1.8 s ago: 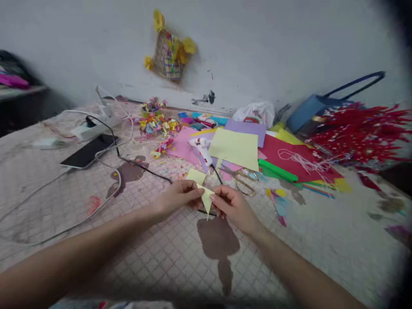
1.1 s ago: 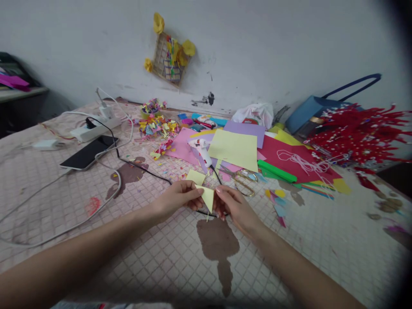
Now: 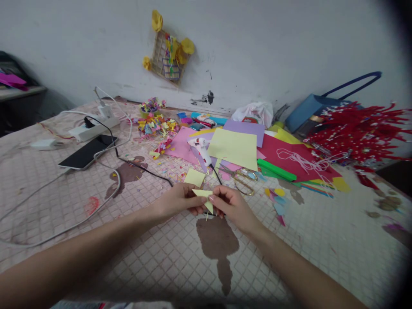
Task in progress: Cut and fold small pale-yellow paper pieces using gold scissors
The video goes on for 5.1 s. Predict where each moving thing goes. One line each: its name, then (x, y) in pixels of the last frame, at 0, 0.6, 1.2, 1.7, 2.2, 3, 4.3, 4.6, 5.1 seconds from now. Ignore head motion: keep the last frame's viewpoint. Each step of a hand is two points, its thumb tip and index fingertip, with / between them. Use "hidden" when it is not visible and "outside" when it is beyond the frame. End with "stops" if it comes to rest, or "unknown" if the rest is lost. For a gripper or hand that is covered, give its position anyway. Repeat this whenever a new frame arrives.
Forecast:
left hand: (210, 202)/(207, 203) (209, 203)/(208, 206) (211, 205)/(210, 209) (211, 205)/(211, 208) (208, 195)/(204, 203) (211, 204)/(210, 209) (214, 213)/(213, 218) (217, 219)/(217, 216) (214, 207)/(212, 212)
right hand: (210, 196)/(214, 204) (215, 188)/(213, 203) (210, 195)/(212, 203) (211, 195)/(212, 204) (212, 191)/(213, 204) (212, 190)/(211, 202) (211, 196)/(214, 202) (212, 193)/(214, 201) (212, 192)/(215, 201)

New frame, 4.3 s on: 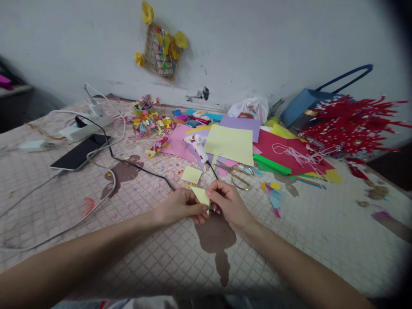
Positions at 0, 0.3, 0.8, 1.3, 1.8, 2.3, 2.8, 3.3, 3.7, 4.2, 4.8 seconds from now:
small folded pale-yellow paper: (202, 197) (203, 196) (203, 194) (202, 195) (198, 186) (198, 187) (196, 185) (193, 182) (188, 173) (189, 174) (193, 180)
gold scissors: (234, 173) (234, 173) (234, 173) (234, 173) (234, 173) (234, 173) (234, 171) (232, 166) (205, 193) (208, 188) (212, 189)
left hand: (211, 209)/(210, 213) (214, 214)/(214, 212) (211, 203)/(209, 208) (210, 200)/(207, 207) (204, 189)/(200, 193) (200, 186)/(198, 192) (198, 184)/(194, 190) (196, 179)/(195, 184) (190, 170)/(190, 176) (189, 172)/(191, 176) (194, 177)/(194, 182)
right hand: (208, 192)/(210, 198) (208, 189)/(210, 197) (208, 189)/(211, 197) (208, 189)/(211, 197) (200, 199)/(208, 207) (200, 202)/(207, 208) (235, 177)/(241, 172) (227, 177)/(226, 177) (206, 199)/(206, 211) (202, 196)/(205, 203) (205, 192)/(207, 203)

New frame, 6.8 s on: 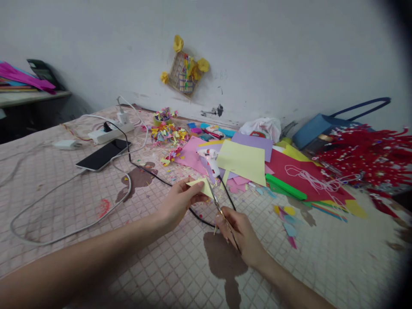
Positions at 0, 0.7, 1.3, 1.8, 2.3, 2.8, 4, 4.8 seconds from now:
small folded pale-yellow paper: (203, 187) (203, 187) (204, 187) (205, 188) (210, 204) (211, 211) (203, 185) (203, 186)
gold scissors: (220, 209) (219, 210) (221, 210) (221, 209) (232, 201) (229, 206) (223, 208) (222, 210)
left hand: (205, 184)/(205, 188) (204, 184)/(207, 186) (206, 183)/(205, 187) (208, 186)/(207, 189) (216, 203)/(213, 205) (217, 212)/(209, 214) (209, 186)/(204, 188) (209, 187)/(203, 190)
right hand: (215, 215)/(223, 229) (214, 215)/(221, 229) (219, 213)/(223, 230) (217, 214)/(226, 230) (225, 206)/(222, 212) (217, 213)/(221, 218) (219, 216)/(222, 230) (216, 215)/(224, 228)

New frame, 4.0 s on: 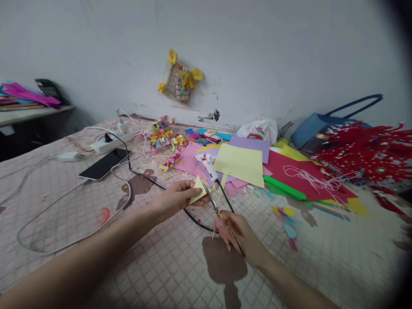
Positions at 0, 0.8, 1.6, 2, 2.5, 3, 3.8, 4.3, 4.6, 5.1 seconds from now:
small folded pale-yellow paper: (198, 190) (199, 191) (198, 191) (199, 190) (199, 192) (200, 192) (202, 200) (211, 207) (215, 203) (215, 188)
gold scissors: (218, 212) (216, 214) (216, 214) (217, 214) (217, 214) (217, 214) (253, 185) (257, 185) stops
left hand: (204, 191)/(199, 193) (204, 191)/(198, 195) (204, 191)/(196, 193) (205, 191)/(198, 194) (205, 193)/(198, 195) (206, 194)/(198, 196) (207, 199)/(202, 202) (215, 211)/(204, 208) (218, 217)/(211, 207) (214, 189)/(210, 183)
right hand: (214, 219)/(219, 234) (211, 219)/(221, 232) (212, 218)/(223, 234) (211, 219)/(222, 235) (213, 217)/(218, 235) (213, 217)/(221, 234) (252, 190)/(255, 193) (215, 210)/(215, 218) (217, 202)/(221, 212) (224, 190)/(226, 194)

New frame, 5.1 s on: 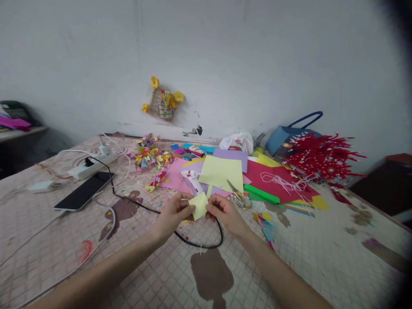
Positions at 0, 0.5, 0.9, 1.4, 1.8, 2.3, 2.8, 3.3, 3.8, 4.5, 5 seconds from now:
small folded pale-yellow paper: (199, 205) (199, 214) (199, 214) (198, 217) (201, 216) (200, 217) (199, 216) (197, 218) (198, 226) stops
left hand: (198, 206)/(195, 200) (196, 215)/(191, 205) (190, 225)/(196, 218) (192, 225)/(195, 220) (192, 220)/(197, 212) (190, 220)/(195, 215) (196, 224)/(196, 217) (198, 225)/(193, 213) (201, 228)/(196, 217) (196, 217)/(195, 217) (195, 214)/(194, 224)
right hand: (207, 206)/(210, 209) (213, 216)/(206, 214) (214, 220)/(205, 215) (209, 225)/(204, 219) (211, 223)/(208, 218) (206, 226)/(207, 215) (206, 222)/(208, 221) (202, 225)/(205, 215) (202, 224)/(204, 229) (203, 223)/(205, 229) (203, 225)/(206, 232)

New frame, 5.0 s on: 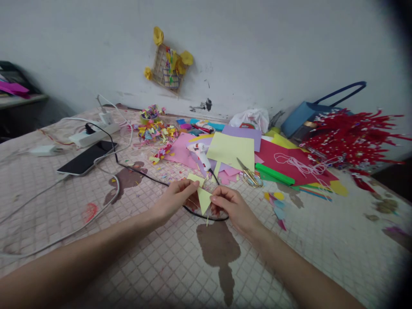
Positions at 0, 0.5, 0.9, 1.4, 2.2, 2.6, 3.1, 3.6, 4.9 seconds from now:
small folded pale-yellow paper: (204, 199) (205, 196) (200, 192) (204, 195) (206, 197) (203, 199) (209, 193) (209, 187) (205, 194)
left hand: (203, 185)/(201, 196) (211, 215)/(207, 206) (202, 185)/(202, 190) (204, 192)/(202, 187) (204, 191)/(202, 188) (206, 195)/(204, 193) (204, 198)/(204, 190) (201, 193)/(206, 185) (205, 195)/(200, 187)
right hand: (211, 198)/(214, 204) (213, 195)/(216, 201) (216, 201)/(207, 201) (210, 197)/(211, 203) (210, 197)/(215, 205) (205, 206)/(211, 213) (219, 189)/(219, 187) (216, 193)/(217, 190) (210, 194)/(210, 198)

